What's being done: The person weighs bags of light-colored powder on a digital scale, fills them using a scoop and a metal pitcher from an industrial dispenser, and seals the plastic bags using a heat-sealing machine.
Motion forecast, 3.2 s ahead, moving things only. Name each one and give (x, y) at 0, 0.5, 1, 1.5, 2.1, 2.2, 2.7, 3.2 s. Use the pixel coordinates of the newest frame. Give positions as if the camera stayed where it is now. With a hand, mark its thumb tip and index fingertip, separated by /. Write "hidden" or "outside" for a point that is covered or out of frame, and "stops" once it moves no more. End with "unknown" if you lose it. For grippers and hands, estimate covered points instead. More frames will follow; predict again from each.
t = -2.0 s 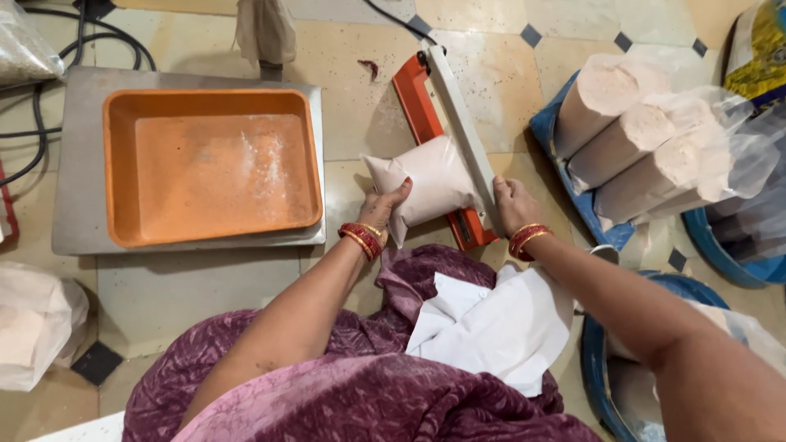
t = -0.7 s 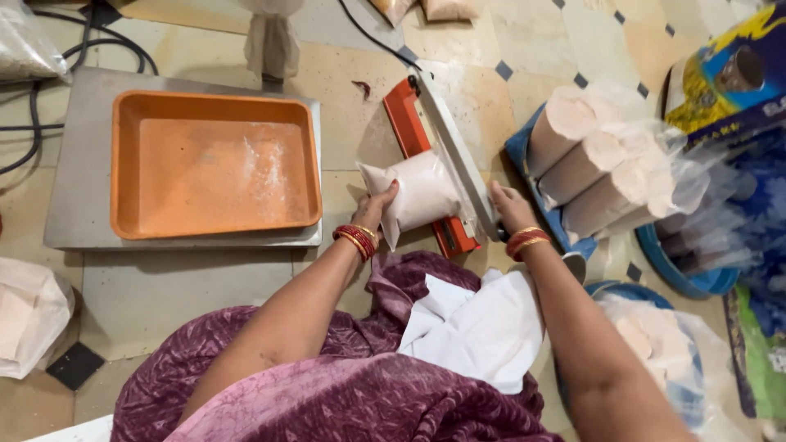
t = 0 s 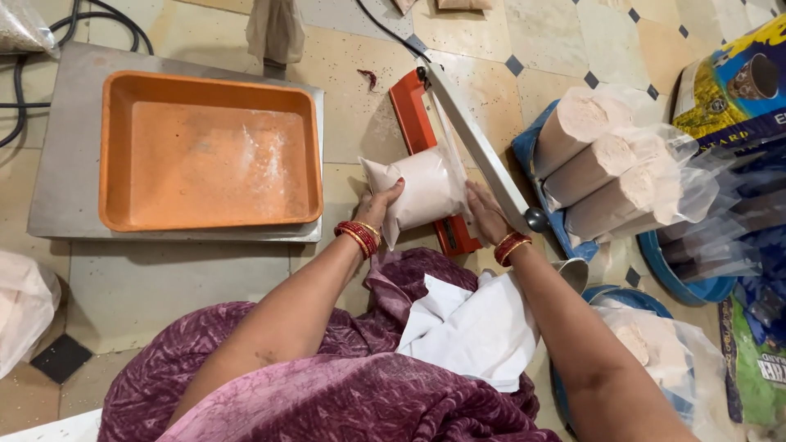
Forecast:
plastic bag of pale powder: (420, 188) (417, 187) (420, 180) (425, 176) (427, 167) (429, 165) (399, 201) (398, 205)
left hand: (402, 182)/(384, 188) (405, 181)/(400, 186) (401, 178)/(400, 181) (405, 170)/(398, 176) (407, 159)/(383, 143) (407, 160)/(386, 143) (391, 223)/(373, 190) (402, 197)/(386, 175)
right hand: (469, 194)/(467, 181) (445, 176)/(457, 155) (439, 211)/(468, 198) (474, 172)/(440, 177) (454, 178)/(437, 175) (453, 180)/(433, 172) (420, 218)/(404, 185) (415, 206)/(400, 185)

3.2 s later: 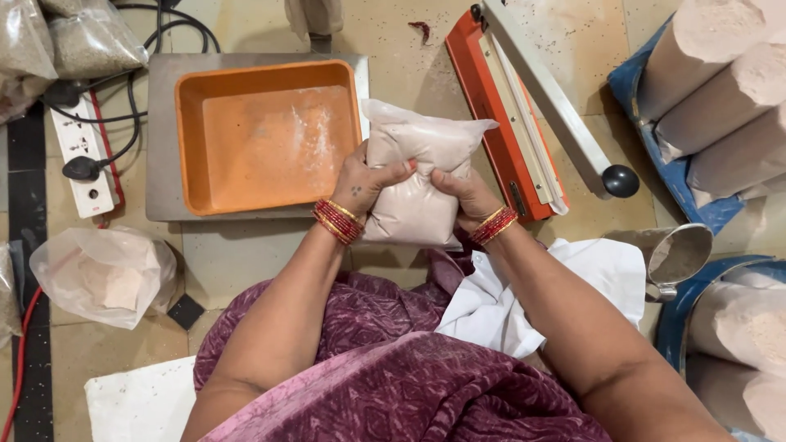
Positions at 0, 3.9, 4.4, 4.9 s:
plastic bag of pale powder: hidden outside (692, 195) (459, 109)
left hand: (412, 168)/(402, 145) (241, 263)/(224, 245) (226, 256)/(203, 232) (244, 252)/(224, 230)
right hand: (431, 175)/(422, 154) outside unknown

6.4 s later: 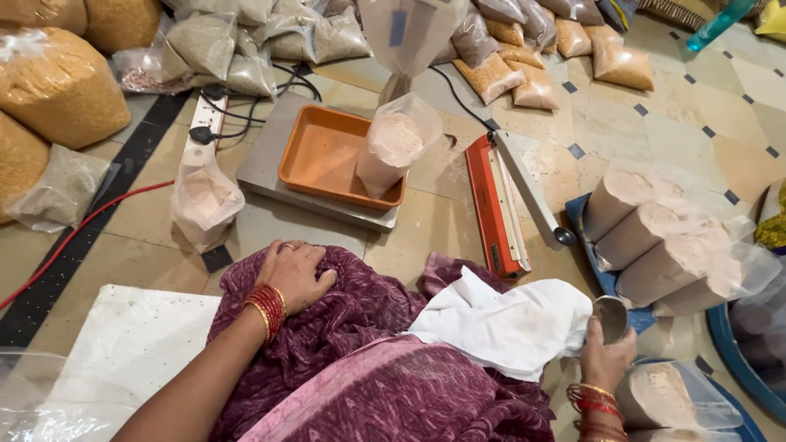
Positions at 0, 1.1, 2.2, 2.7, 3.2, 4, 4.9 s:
plastic bag of pale powder: (392, 149) (404, 137) (424, 145) stops
steel pitcher: (607, 320) (524, 148) (459, 181) (456, 201) (305, 181) (260, 148) (475, 129)
left hand: (332, 273)/(319, 256) (380, 132)/(363, 125) (358, 144)/(352, 133) (371, 284)/(357, 250) (372, 282)/(349, 251) (372, 279)/(349, 252) (356, 283)/(338, 253)
right hand: (585, 323)/(624, 323) (553, 129)/(552, 133) (513, 165)/(514, 183) (510, 176)/(515, 192) (314, 178)/(327, 175) (269, 205)/(269, 201) (449, 124)/(461, 121)

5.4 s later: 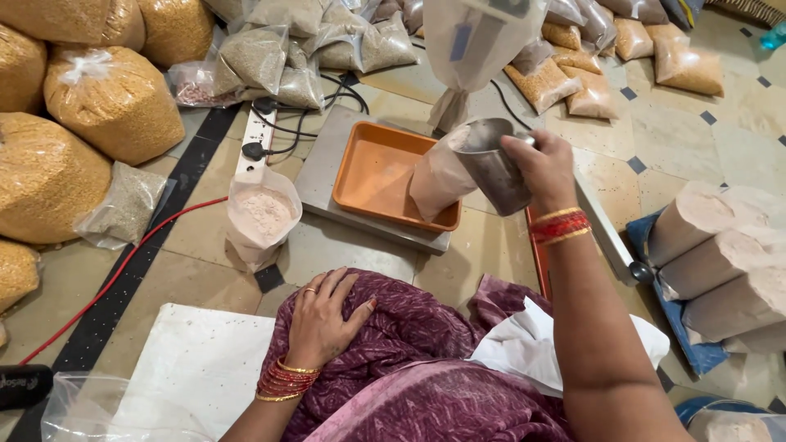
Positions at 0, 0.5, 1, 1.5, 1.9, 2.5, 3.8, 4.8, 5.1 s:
plastic bag of pale powder: (442, 174) (442, 174) (442, 174) (442, 174) (451, 147) (500, 235) (486, 282) stops
steel pitcher: (495, 165) (586, 208) (717, 350) (646, 349) (658, 356) stops
left hand: (371, 305)/(352, 275) (366, 303)/(349, 272) (328, 277)/(307, 270) (454, 219)/(453, 182) (461, 163)/(444, 168) (521, 195)/(495, 199) (460, 263)/(459, 266) (462, 263)/(458, 264) (455, 267)/(460, 265)
right hand: (504, 144)/(509, 147) (650, 205)/(650, 217) (761, 371)/(751, 380) (660, 379)/(646, 371) (687, 385)/(696, 390) (580, 274)/(598, 237) (497, 262)/(506, 262) (555, 398)/(581, 361) (556, 353)/(567, 341)

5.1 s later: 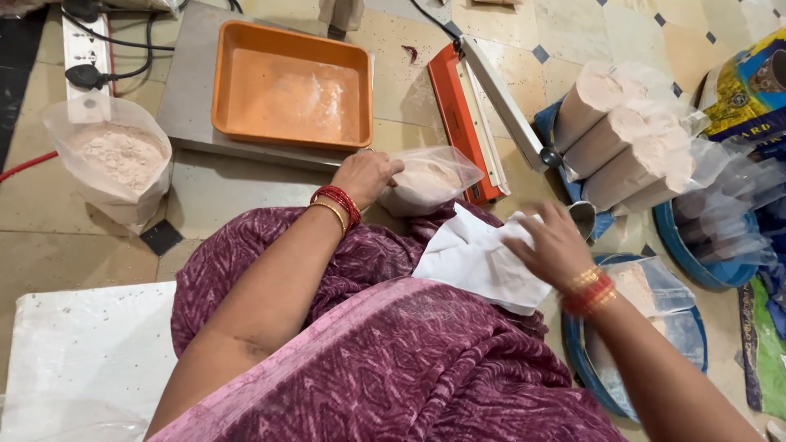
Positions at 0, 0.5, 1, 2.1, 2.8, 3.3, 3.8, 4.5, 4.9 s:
plastic bag of pale powder: (425, 182) (414, 182) (424, 188) (421, 191) (427, 179) (450, 172) (454, 169) (461, 159) (457, 154)
left hand: (390, 178)/(395, 174) (385, 174)/(390, 178) (391, 178)/(388, 178) (396, 160)/(393, 148) (392, 139)/(386, 120) (451, 236)/(452, 229) (448, 216)/(447, 206) (448, 181)/(407, 170) (445, 166)/(409, 156)
right hand: (498, 243)/(506, 229) (428, 200)/(427, 199) (476, 191)/(467, 177) (458, 185)/(465, 168) (448, 168)/(458, 169) (486, 157)/(492, 165) (493, 156)/(496, 163) (497, 147)/(496, 156) (497, 143)/(496, 153)

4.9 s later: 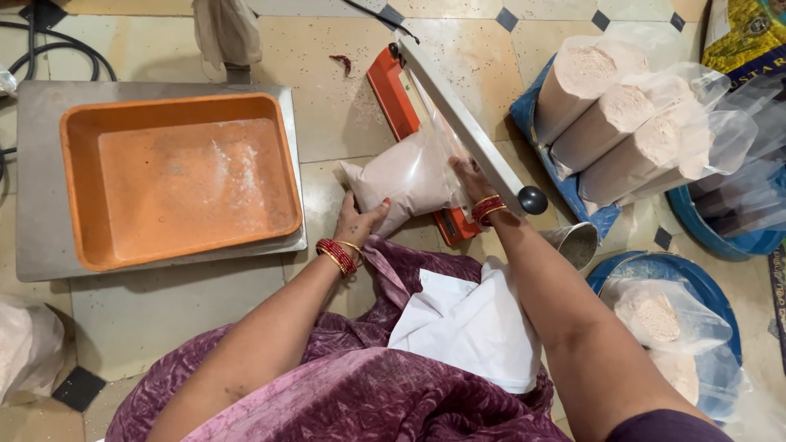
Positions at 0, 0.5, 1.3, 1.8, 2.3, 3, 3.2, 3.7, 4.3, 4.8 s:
plastic bag of pale powder: (405, 179) (397, 178) (389, 177) (393, 177) (396, 184) (391, 179) (389, 178) (381, 177) (378, 173) (389, 173)
heat sealer lever with black knob: (461, 120) (461, 120) (430, 126) (430, 126) (437, 124) (448, 117) stops
left hand: (391, 203)/(352, 189) (381, 207)/(355, 186) (378, 208)/(344, 186) (391, 218)/(361, 177) (375, 260)/(364, 239) (359, 211)/(346, 191) stops
right hand: (450, 159)/(453, 164) (575, 126)/(532, 131) (477, 158)/(480, 174) (477, 155)/(480, 177) (484, 153)/(487, 167) (444, 163)/(465, 162) (438, 158)/(444, 166) (400, 155)/(430, 136) (397, 169)/(441, 147) (439, 170)/(418, 192)

